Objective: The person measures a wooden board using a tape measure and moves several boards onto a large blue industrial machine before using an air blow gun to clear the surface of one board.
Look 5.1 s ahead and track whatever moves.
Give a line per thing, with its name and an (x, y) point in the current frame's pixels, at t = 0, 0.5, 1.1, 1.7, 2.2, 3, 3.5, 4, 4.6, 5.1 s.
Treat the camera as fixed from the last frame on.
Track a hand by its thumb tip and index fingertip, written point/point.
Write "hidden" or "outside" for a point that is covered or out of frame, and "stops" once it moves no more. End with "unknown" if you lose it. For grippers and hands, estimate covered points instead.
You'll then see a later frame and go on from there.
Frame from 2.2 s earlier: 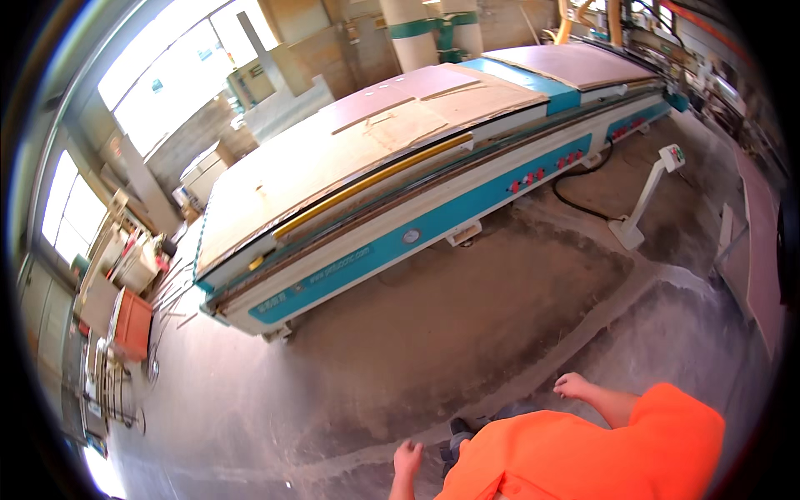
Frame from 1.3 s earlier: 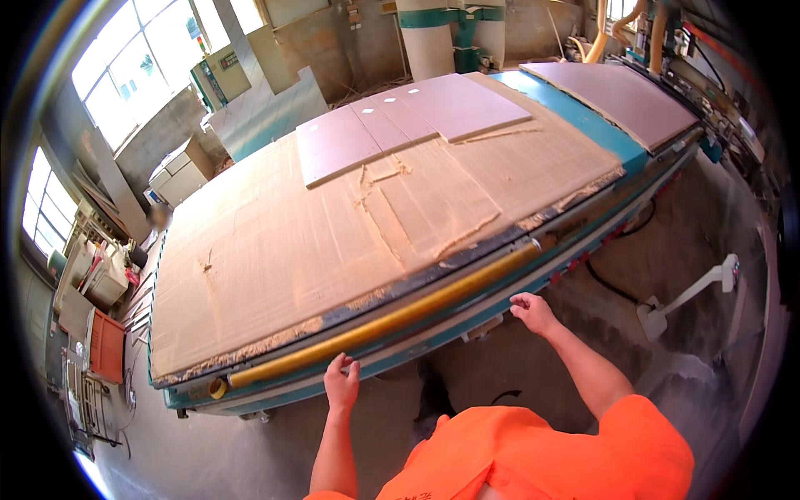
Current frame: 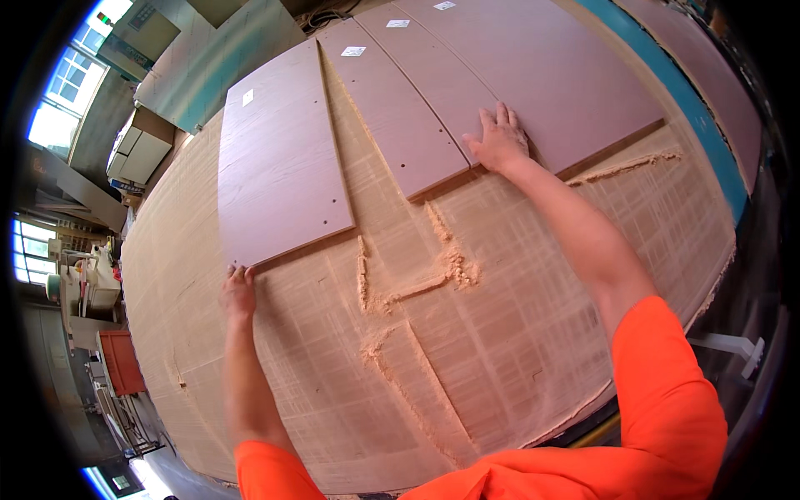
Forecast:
narrow pink board with drilled holes: (390, 109) (383, 102) (463, 340) (422, 492) outside hidden hidden hidden hidden hidden
narrow pink board with drilled holes: (438, 79) (434, 82) (535, 298) (631, 465) outside hidden hidden hidden hidden hidden
left hand: (261, 266)/(248, 261) (409, 192)/(380, 182) (456, 390)/(449, 386) (376, 471)/(381, 462) outside outside unknown
right hand: (477, 136)/(492, 107) (468, 136)/(481, 115) (551, 359)/(549, 352) (602, 491)/(600, 489) outside outside outside unknown

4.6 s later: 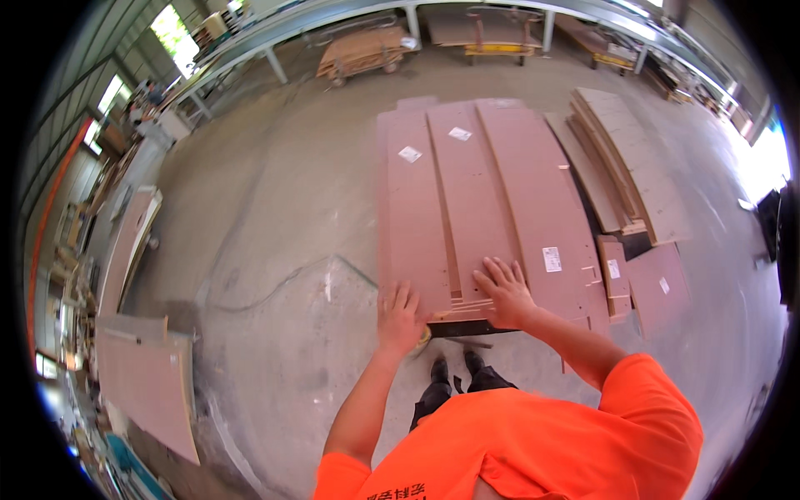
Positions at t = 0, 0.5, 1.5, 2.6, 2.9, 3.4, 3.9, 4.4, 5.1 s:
narrow pink board with drilled holes: (412, 206) (402, 242) stops
narrow pink board with drilled holes: (471, 194) (466, 213) stops
left hand: (430, 315)/(416, 290) (415, 422)/(399, 412) outside unknown
right hand: (488, 305)/(484, 271) (440, 386)/(421, 367) outside unknown

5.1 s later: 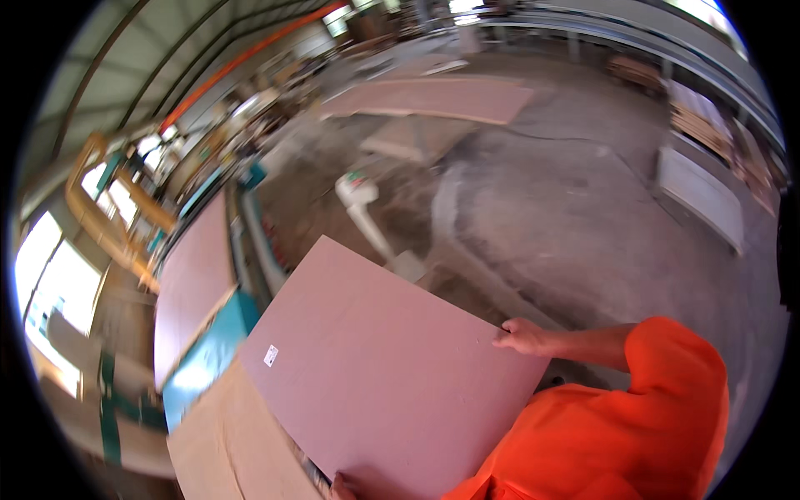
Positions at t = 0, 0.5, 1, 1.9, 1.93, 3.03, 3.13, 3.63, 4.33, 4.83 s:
large wide pink board: (388, 381) (612, 205) (691, 151) (703, 105) (703, 104) hidden hidden hidden hidden hidden
left hand: (330, 476)/(345, 475) (499, 246)/(500, 252) (625, 146)/(625, 151) (664, 99)/(662, 103) (664, 97)/(662, 102) (733, 208)/(736, 214) (737, 224)/(739, 233) (741, 345)/(739, 359) (662, 492)/outside unknown
right hand: (495, 343)/(505, 344) (669, 270)/(664, 277) (723, 234)/(719, 238) (733, 149)/(732, 155) (733, 147)/(732, 154) (709, 283)/(702, 291) (708, 282)/(702, 292) (664, 320)/(658, 320) (562, 455)/(557, 453) outside

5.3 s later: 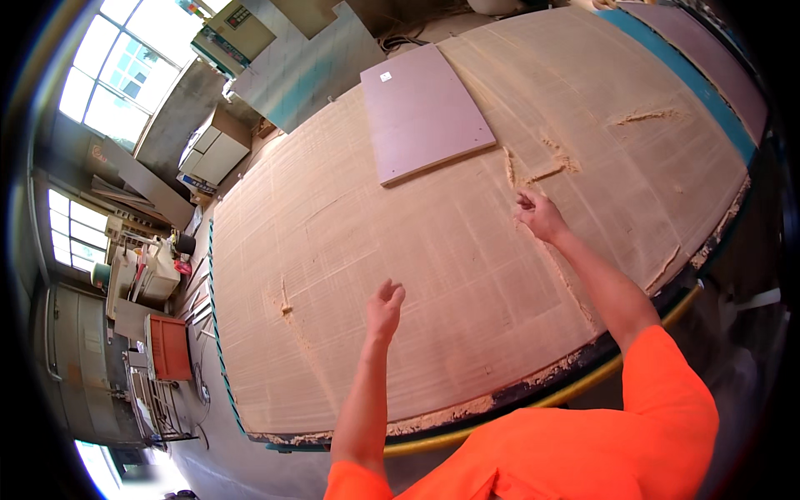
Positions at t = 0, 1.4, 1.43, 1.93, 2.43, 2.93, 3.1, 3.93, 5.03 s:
medium-width pink board: (422, 111) (470, 354) (472, 361) (591, 472) hidden hidden hidden hidden hidden
left hand: (402, 289)/(391, 280) (396, 398)/(402, 393) (397, 400)/(403, 395) (532, 465)/(528, 456) outside unknown
right hand: (518, 213)/(519, 194) (526, 394)/(526, 394) (525, 402)/(525, 402) outside outside unknown

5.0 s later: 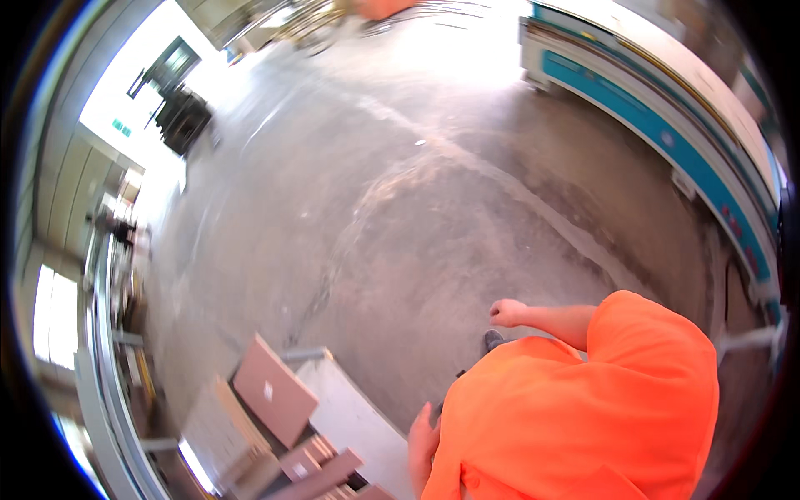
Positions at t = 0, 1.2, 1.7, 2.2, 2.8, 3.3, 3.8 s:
metal air blow gun with hose: hidden hidden hidden hidden hidden (705, 219) (724, 168)
left hand: (445, 417)/(425, 405) (597, 148)/(597, 145) (700, 124)/(700, 125) (743, 147)/(749, 146) (747, 154)/(749, 154) (742, 153)/(747, 153) (718, 161)/(715, 164)
right hand: (492, 322)/(493, 317) (602, 288)/(600, 293) (672, 233)/(672, 239) (678, 248)/(674, 251) (691, 221)/(692, 227) (705, 216)/(704, 219) (697, 137)/(702, 145)

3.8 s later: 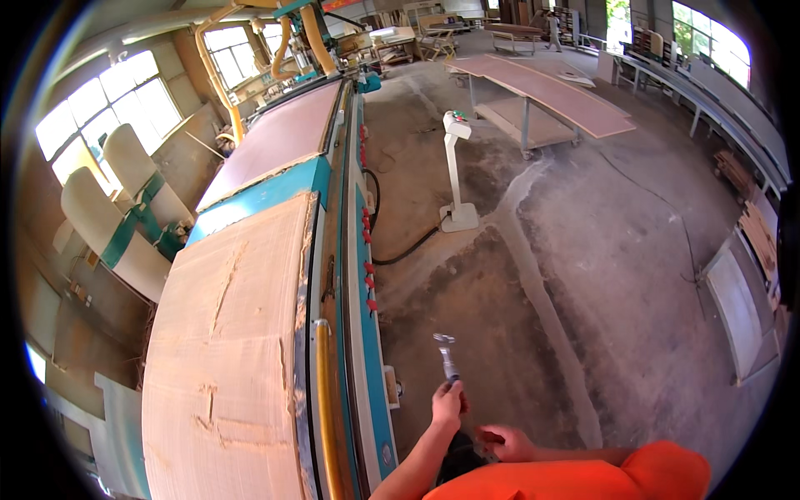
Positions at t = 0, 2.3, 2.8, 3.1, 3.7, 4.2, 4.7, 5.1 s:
metal air blow gun with hose: (448, 362) hidden hidden hidden hidden hidden outside outside

